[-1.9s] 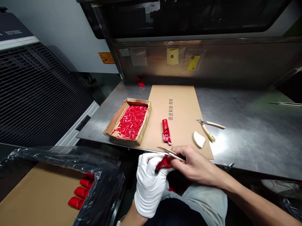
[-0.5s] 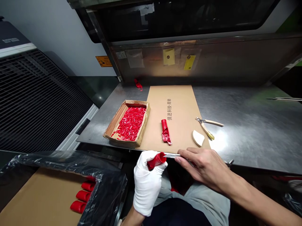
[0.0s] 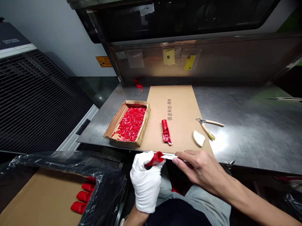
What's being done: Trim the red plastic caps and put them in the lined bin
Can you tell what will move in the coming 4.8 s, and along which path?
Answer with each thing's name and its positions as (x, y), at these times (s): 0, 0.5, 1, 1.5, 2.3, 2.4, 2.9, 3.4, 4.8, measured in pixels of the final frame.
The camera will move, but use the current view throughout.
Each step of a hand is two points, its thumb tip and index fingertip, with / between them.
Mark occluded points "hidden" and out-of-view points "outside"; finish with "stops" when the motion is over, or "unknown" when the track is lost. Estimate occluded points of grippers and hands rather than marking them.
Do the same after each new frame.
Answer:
red plastic cap: (155, 159) (154, 157) (164, 166) (156, 139) (156, 133) stops
red plastic cap: (166, 132) (166, 132) (166, 132) (166, 133) (174, 158) (175, 159) (173, 157) (168, 154) (171, 156)
utility knife: (173, 157) (172, 167) (176, 158) (164, 118) (203, 149) (196, 155) (191, 156) (188, 155) (190, 154)
left hand: (160, 158)/(154, 156) (156, 155)/(150, 156) (171, 169)/(169, 161) (161, 140)/(158, 132) (179, 159)/(178, 153) (176, 161)/(180, 156) (173, 159)/(176, 153) (173, 155)/(169, 150) (174, 160)/(171, 150)
right hand: (176, 160)/(181, 167) (172, 168)/(178, 183) (170, 166)/(179, 178) (162, 121)/(165, 122) (207, 155)/(196, 146) (206, 159)/(196, 149) (199, 161)/(192, 151) (195, 160)/(189, 151) (196, 158)/(191, 147)

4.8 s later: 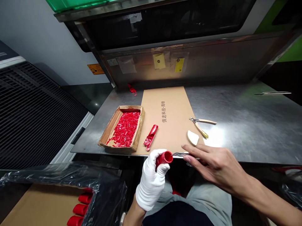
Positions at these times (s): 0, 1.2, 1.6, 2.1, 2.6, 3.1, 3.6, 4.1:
red plastic cap: (164, 159) (160, 156) (167, 159) (166, 160) (168, 158) (162, 166) (148, 171) (150, 175)
utility knife: (183, 155) (189, 154) (177, 151) (182, 156) (185, 148) (177, 132) (177, 127) (177, 127)
white wedge sponge: (193, 137) (193, 137) (193, 137) (193, 137) (193, 137) (190, 140) (188, 142) (144, 188)
left hand: (167, 163)/(165, 153) (167, 156)/(160, 151) (171, 160)/(168, 155) (172, 161)/(172, 157) (172, 160)/(172, 157) (160, 157)/(165, 150) (147, 150)/(154, 149) (154, 151)/(157, 163)
right hand: (189, 159)/(184, 148) (179, 158)/(193, 167) (173, 158)/(180, 166) (172, 168)/(172, 164) (172, 156)/(180, 162) (173, 131)/(172, 134) (188, 144)/(187, 136) (165, 184)/(149, 172)

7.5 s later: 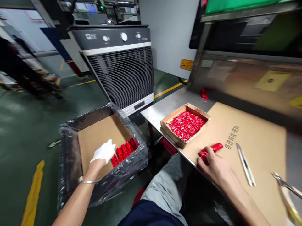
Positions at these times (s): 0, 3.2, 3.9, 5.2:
red plastic cap: (210, 151) hidden (197, 174) (197, 174)
red plastic cap: (114, 160) (131, 154) stops
white wedge sponge: hidden (212, 175) (212, 167) hidden
right hand: (198, 157)/(201, 154) (211, 193)/(208, 177) (212, 190)/(209, 173) (211, 200)/(203, 179)

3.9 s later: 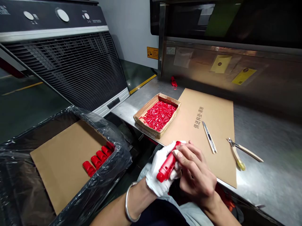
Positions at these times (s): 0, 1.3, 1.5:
right hand: (181, 174)/(174, 161) (179, 185)/(169, 169) (178, 182)/(168, 168)

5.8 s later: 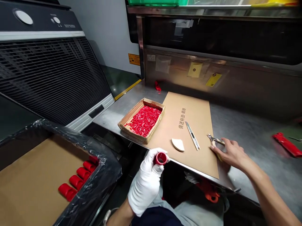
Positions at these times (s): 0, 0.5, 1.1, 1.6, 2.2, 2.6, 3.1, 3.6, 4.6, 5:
red plastic cap: (160, 159) (156, 159) (155, 166) (154, 171) (153, 169) (162, 173) (164, 176) (164, 177) (166, 178) (165, 174)
cutting pliers: (223, 146) (225, 147) (220, 144) (220, 144) (218, 144) (198, 180) (189, 190) (183, 187) (184, 187) (183, 183)
left hand: (161, 162)/(164, 154) (157, 159)/(162, 153) (155, 149)/(156, 147) (155, 144)/(156, 149) (155, 146)/(159, 145) (167, 146)/(172, 146) (172, 150)/(176, 146) (174, 152)/(173, 147) (183, 156)/(181, 160) (173, 149)/(173, 151)

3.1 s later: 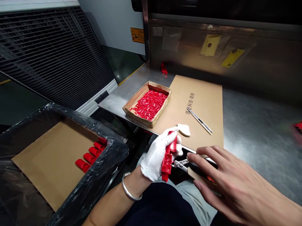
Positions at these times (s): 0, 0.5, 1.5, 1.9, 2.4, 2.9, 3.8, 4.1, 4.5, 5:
red plastic cap: (168, 156) (169, 157) (170, 158) (169, 154) (168, 152) (156, 130) (134, 91) (151, 103) (170, 125) (175, 116)
red plastic cap: (299, 127) (299, 127) (299, 127) (299, 127) (299, 127) (299, 127) (299, 127) (299, 127) outside (273, 121)
cutting pliers: (193, 169) (188, 167) (188, 167) (187, 163) (188, 163) (158, 115) (197, 104) (230, 118) (222, 126) (222, 126)
left hand: (178, 132)/(182, 129) (180, 135)/(179, 130) (190, 138)/(187, 143) (179, 132)/(179, 134) (178, 130)/(179, 130) unknown
right hand: (199, 181)/(189, 162) (193, 176)/(185, 161) (193, 172)/(187, 162) (191, 168)/(188, 163) (187, 166)/(191, 163) (156, 116)/(159, 116) (195, 110)/(195, 100) (226, 119)/(228, 115) (282, 112)/(296, 109) (269, 122)/(258, 125)

